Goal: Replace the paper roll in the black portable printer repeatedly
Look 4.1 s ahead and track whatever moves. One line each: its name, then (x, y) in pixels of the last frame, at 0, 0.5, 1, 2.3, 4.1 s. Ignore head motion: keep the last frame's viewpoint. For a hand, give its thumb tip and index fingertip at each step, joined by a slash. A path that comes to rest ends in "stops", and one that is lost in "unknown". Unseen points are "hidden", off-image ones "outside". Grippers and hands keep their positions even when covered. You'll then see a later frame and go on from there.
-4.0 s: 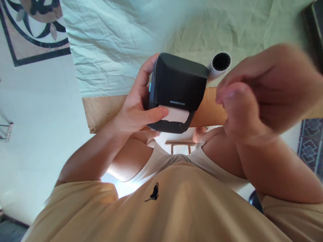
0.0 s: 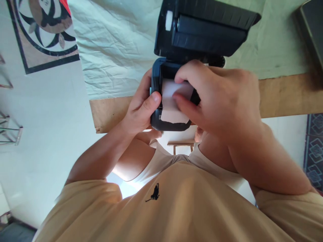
white paper roll with narrow core: (176, 97) (182, 100) hidden (253, 46) (253, 46)
white paper roll with wide black core: (216, 67) (216, 67) (216, 67) (216, 67) (185, 84)
left hand: (157, 79)/(169, 75) (151, 88)/(169, 78) (153, 86)/(172, 71) (157, 84)/(173, 71) (152, 92)/(170, 76)
right hand: (179, 94)/(181, 81) (179, 110)/(183, 89) unknown

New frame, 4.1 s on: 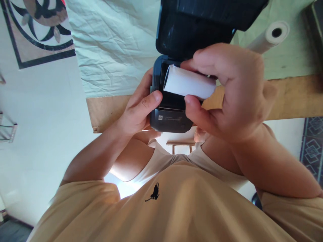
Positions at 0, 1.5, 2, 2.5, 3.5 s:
black portable printer: (178, 87) (181, 80) (181, 82) (179, 90) (179, 91)
white paper roll with wide black core: (189, 83) (177, 95) (179, 97) hidden hidden
left hand: (153, 91)/(172, 74) (168, 120)/(174, 74) (167, 111)/(167, 61) (171, 121)/(168, 62) (152, 92)/(174, 76)
right hand: (187, 91)/(174, 59) (178, 119)/(185, 113) unknown

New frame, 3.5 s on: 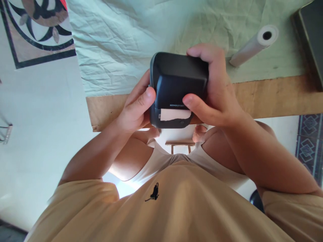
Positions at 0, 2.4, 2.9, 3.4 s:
black portable printer: (178, 89) (174, 85) (175, 85) (181, 74)
left hand: (152, 89)/(173, 76) (150, 74)/(165, 84) (153, 71)/(163, 79) (148, 70)/(172, 76)
right hand: (186, 101)/(183, 57) (186, 99)/(182, 54) (177, 115)/(182, 56) (203, 80)/(213, 51)

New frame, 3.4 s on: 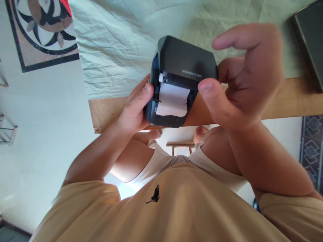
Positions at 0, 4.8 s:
left hand: (148, 76)/(171, 80) (145, 66)/(178, 79)
right hand: (199, 86)/(208, 58) (244, 72)/(246, 37)

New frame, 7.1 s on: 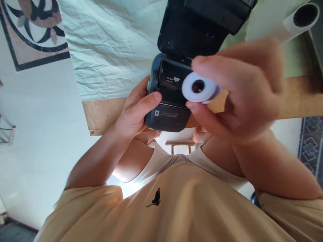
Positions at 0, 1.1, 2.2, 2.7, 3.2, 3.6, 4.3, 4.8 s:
black portable printer: (173, 86) (171, 83) (171, 94) (172, 95) (172, 94) (173, 96) (176, 99) (172, 98)
white paper roll with narrow core: (200, 88) (170, 95) hidden hidden hidden hidden hidden hidden
left hand: (153, 87)/(169, 86) (154, 91)/(166, 80) (158, 101)/(167, 71) (157, 85)/(169, 86) (154, 87)/(170, 80) (159, 89)/(172, 85) (165, 81)/(170, 88) (142, 68)/(167, 86)
right hand: (192, 95)/(178, 71) (174, 107)/(178, 112) (194, 84)/(192, 64) (173, 104)/(178, 68) (175, 101)/(179, 71) (173, 98)/(178, 73) (183, 94)/(186, 65) (182, 99)/(181, 61)

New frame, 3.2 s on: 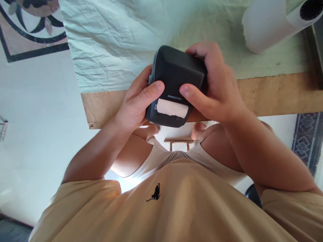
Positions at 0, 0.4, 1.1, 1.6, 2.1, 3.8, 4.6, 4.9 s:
black portable printer: (176, 85) (177, 87) (178, 91) (175, 90) (179, 85) (167, 70) (165, 72) (165, 73)
white paper roll with narrow core: hidden hidden hidden hidden hidden (168, 92) (173, 89) (242, 37)
left hand: (158, 76)/(174, 71) (163, 77)/(176, 75) (169, 70)/(173, 78) (145, 57)/(170, 77) (143, 54)/(182, 68) (145, 82)/(156, 71) (146, 82)/(155, 59) (139, 80)/(148, 56)
right hand: (180, 91)/(183, 62) (178, 87)/(182, 64) (187, 83)/(190, 57) (187, 89)/(184, 52) (184, 79)/(185, 61) (175, 74)/(192, 28) (175, 94)/(168, 78) (211, 52)/(188, 59)

